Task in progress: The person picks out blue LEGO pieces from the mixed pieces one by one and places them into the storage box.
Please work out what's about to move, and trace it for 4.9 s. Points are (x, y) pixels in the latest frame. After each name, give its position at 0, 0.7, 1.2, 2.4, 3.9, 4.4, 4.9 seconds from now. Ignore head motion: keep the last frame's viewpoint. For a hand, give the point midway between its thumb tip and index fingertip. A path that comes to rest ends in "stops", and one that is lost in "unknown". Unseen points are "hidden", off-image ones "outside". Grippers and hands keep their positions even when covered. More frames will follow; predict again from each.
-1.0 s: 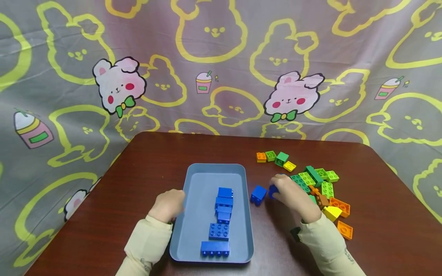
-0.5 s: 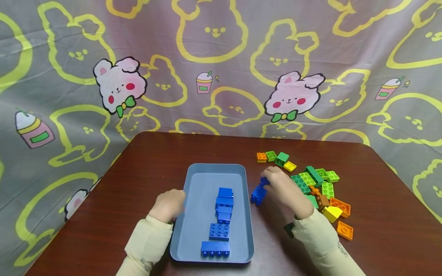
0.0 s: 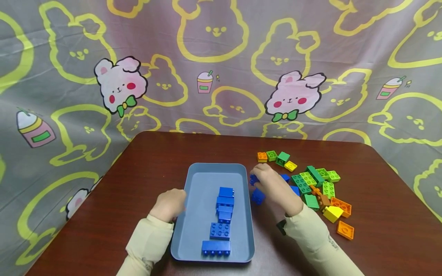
small blue LEGO brick: (254, 180) (237, 180) (231, 182) stops
right hand: (252, 181) (235, 182) (229, 183) (226, 185) (244, 184) (253, 192) (256, 196)

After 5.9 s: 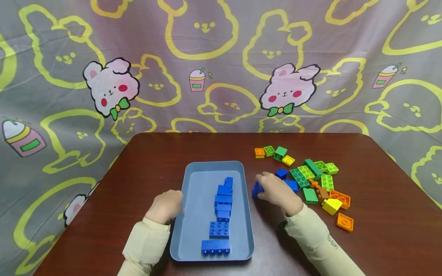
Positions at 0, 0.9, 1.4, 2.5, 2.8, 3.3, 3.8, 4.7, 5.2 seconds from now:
square blue LEGO brick: (258, 190) (258, 187) (249, 199) (236, 236) (236, 240) stops
right hand: (257, 190) (254, 189) (246, 202) (232, 240) (232, 245) (231, 248) (232, 248) (243, 213) (267, 194)

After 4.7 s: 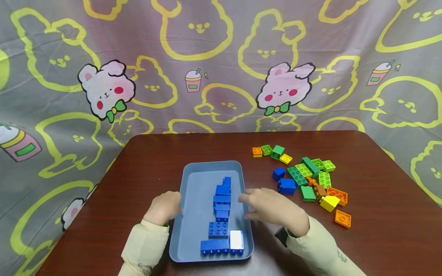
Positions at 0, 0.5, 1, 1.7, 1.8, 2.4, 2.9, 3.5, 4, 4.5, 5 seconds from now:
square blue LEGO brick: (287, 186) (287, 186) (287, 186) (286, 186) (285, 186) (284, 186) (281, 185) (272, 182) (259, 185) (245, 201) (237, 218)
right hand: (242, 213) (265, 193) (273, 189) (283, 188) (283, 188) (282, 188) (276, 185) (270, 183) (257, 188) (243, 204) (236, 221)

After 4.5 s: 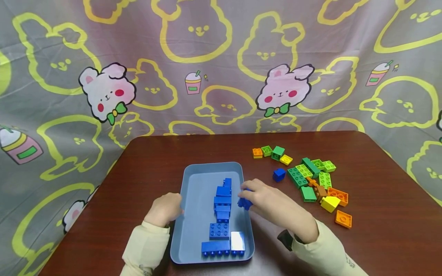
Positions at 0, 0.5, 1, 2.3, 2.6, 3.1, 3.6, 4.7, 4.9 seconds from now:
square blue LEGO brick: (246, 202) (238, 219) (238, 223) stops
right hand: (244, 205) (237, 222) (234, 226) (234, 224) (238, 219) (260, 193) (268, 182) (274, 176) (275, 176)

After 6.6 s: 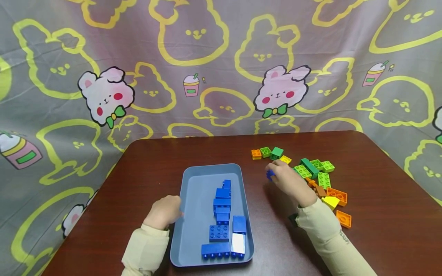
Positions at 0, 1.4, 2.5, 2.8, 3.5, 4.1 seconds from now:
small blue LEGO block: (271, 175) (252, 185) (238, 205) (237, 209) stops
right hand: (268, 175) (248, 189) (233, 207) stops

